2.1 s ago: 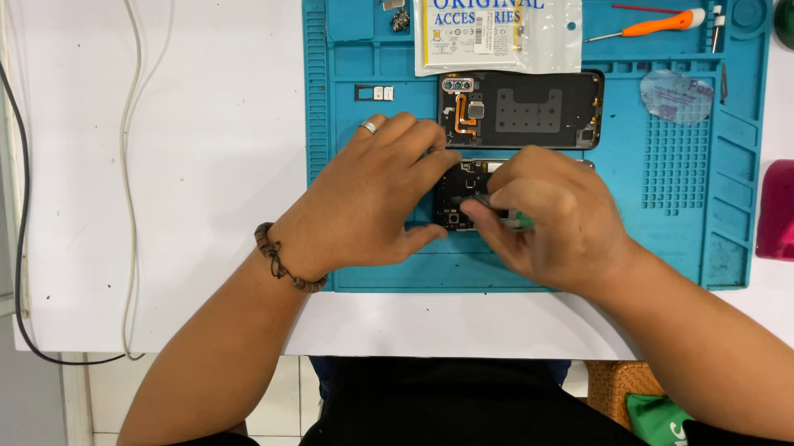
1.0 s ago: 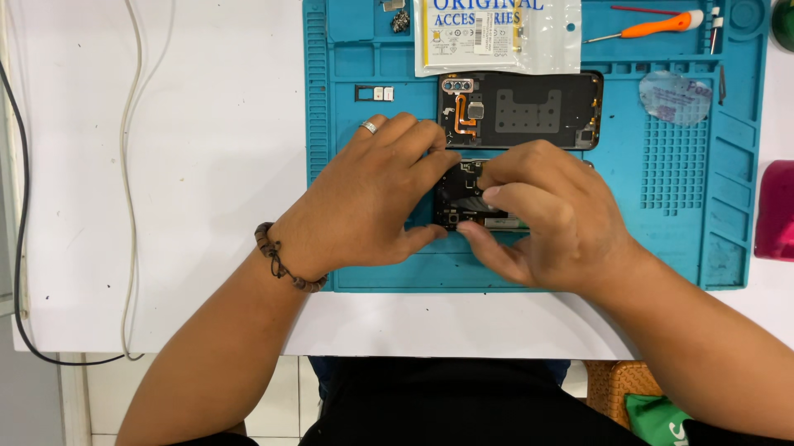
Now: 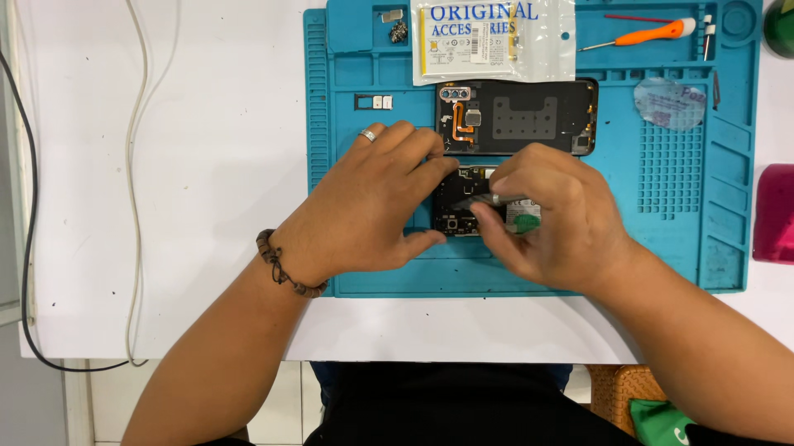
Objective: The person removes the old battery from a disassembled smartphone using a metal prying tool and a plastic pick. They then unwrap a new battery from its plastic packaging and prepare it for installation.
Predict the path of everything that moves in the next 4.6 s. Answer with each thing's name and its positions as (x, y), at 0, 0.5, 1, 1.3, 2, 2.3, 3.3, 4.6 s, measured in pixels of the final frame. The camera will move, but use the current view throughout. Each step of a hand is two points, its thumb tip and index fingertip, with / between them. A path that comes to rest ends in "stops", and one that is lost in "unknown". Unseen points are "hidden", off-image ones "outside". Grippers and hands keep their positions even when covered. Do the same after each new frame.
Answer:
silver metal screwdriver: (499, 198) (515, 195) (575, 160) (555, 165) (522, 159) (517, 157) (491, 149) (473, 161)
left hand: (445, 246)/(452, 166) (452, 233)/(457, 173) (452, 139)/(443, 143) (448, 138)/(451, 135) (445, 249)/(441, 167) (443, 247)/(438, 168) (440, 247)/(439, 170) (446, 245)/(445, 168)
right hand: (475, 207)/(503, 183) (497, 205)/(522, 185) (559, 167)/(624, 142) (533, 173)/(575, 141) (515, 167)/(552, 141) (510, 163)/(543, 136) (469, 157)/(508, 135) (472, 169)/(487, 155)

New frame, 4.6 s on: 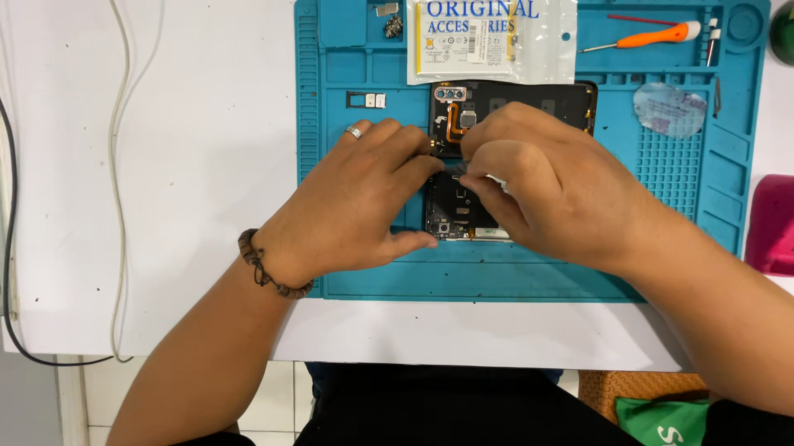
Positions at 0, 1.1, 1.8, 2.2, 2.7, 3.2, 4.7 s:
silver metal screwdriver: (466, 170) (480, 164) (484, 163) (469, 170) (476, 163) (476, 164) (485, 161)
right hand: (465, 177)/(481, 165) (455, 185)/(497, 162) (451, 211)/(497, 150) (474, 179)/(487, 167) (462, 173)/(492, 159) (448, 204)/(486, 153) (456, 176)/(502, 151)

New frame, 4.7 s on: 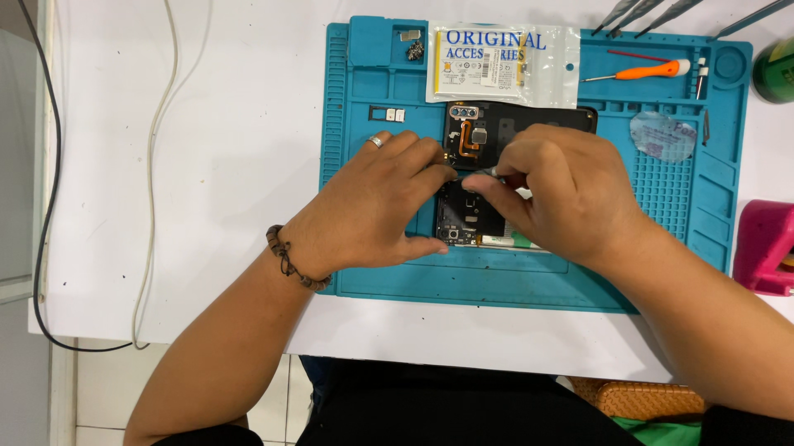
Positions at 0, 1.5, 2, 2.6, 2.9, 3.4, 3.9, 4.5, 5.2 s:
left hand: (444, 254)/(449, 179) (444, 255)/(452, 179) (446, 253)/(450, 179) (444, 255)/(449, 179) (444, 255)/(449, 181) (445, 255)/(450, 179) (444, 256)/(449, 180) (456, 239)/(452, 180) (448, 204)/(448, 182)
right hand: (469, 185)/(511, 164) (477, 177)/(500, 162) (464, 193)/(504, 164) (464, 195)/(506, 160) (492, 183)/(493, 171) (476, 179)/(500, 164) (472, 179)/(509, 162) (488, 182)/(503, 158) (491, 178)/(507, 154)

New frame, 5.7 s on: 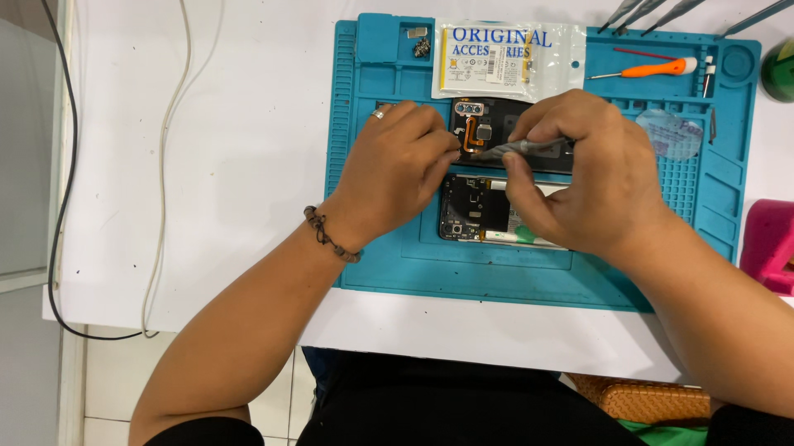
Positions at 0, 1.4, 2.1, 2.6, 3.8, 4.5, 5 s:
silver metal screwdriver: (525, 147) (464, 173) (480, 177) (487, 178) (479, 182) (479, 182) (494, 174)
left hand: (455, 152)/(452, 152) (452, 252)/(451, 179) (448, 252)/(458, 170) stops
right hand: (510, 155)/(540, 132) (469, 187)/(480, 182) (472, 184)/(496, 171) (462, 207)/(498, 165) (489, 179)/(497, 181) (485, 183)/(495, 179) (473, 179)/(506, 167)

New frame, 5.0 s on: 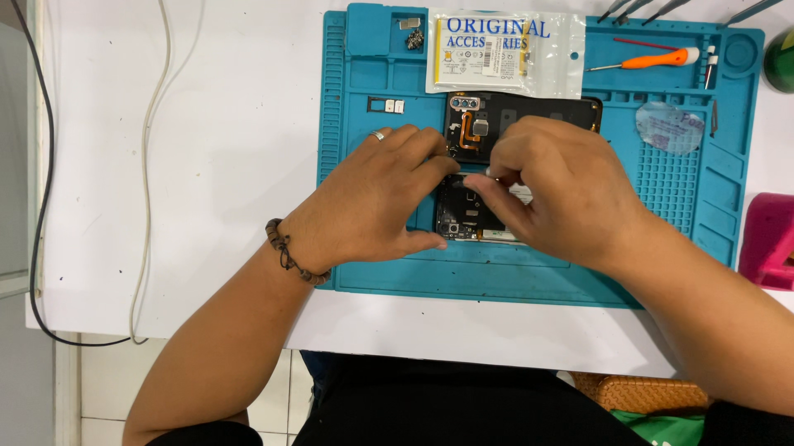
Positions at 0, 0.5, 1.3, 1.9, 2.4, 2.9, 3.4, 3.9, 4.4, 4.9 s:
silver metal screwdriver: (490, 173) (478, 178) (486, 176) (480, 180) (488, 174) (500, 165) (634, 146) (658, 168) (653, 183) (643, 195)
black motherboard cover plate: (459, 207) (459, 207) (459, 207) (459, 207) (459, 207) (459, 207) (459, 207) (459, 207) (476, 209) (465, 212)
left hand: (446, 251)/(454, 172) (446, 252)/(454, 173) (449, 253)/(454, 170) (455, 248)/(455, 177) (456, 243)/(451, 179) (451, 189)/(447, 184) (454, 149)/(456, 141) (515, 224)/(464, 192) (510, 221)/(486, 183) (474, 198)/(495, 183)
right hand: (469, 178)/(502, 166) (467, 210)/(490, 176) (471, 181)/(501, 165) (482, 184)/(493, 169) (476, 178)/(498, 162) (484, 172)/(520, 152) (615, 149)/(673, 130) (647, 175)/(680, 168) (659, 194)/(674, 175) (652, 208)/(661, 171)

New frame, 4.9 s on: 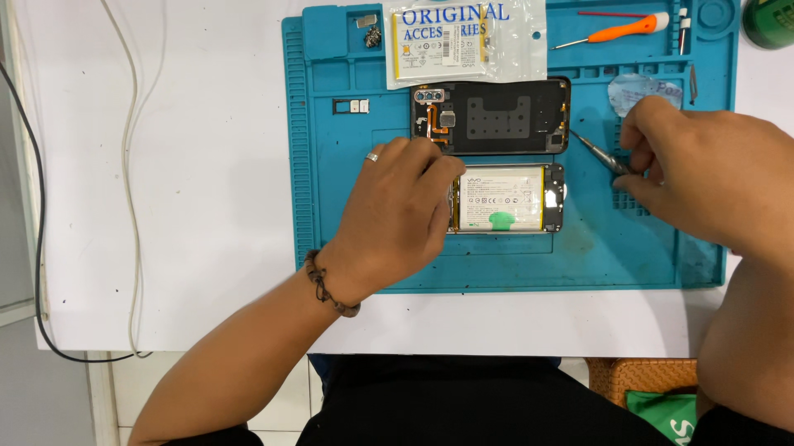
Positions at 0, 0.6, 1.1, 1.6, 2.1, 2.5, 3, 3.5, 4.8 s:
silver metal screwdriver: (625, 172) (642, 196) (642, 196) (642, 196) (642, 196) (642, 196) (642, 196) (642, 196) hidden
black motherboard cover plate: (448, 204) (439, 194) (442, 196) (444, 199) (444, 199) (442, 200) (408, 205) (394, 205) (358, 173)
left hand: (439, 192)/(457, 176) (426, 201)/(441, 167) (419, 200)/(443, 180) (421, 197)/(441, 187) (418, 198)/(438, 186) (416, 197)/(434, 182) (376, 200)/(411, 171) (350, 194)/(359, 195) (335, 165)/(327, 164)
right hand: (633, 185)/(639, 146) (536, 169)/(497, 163) (553, 141)/(500, 142) (559, 129)/(497, 141) (553, 131)/(498, 142) (550, 132)/(497, 145) (479, 231)/(490, 160) (476, 248)/(473, 157) (483, 243)/(484, 169)

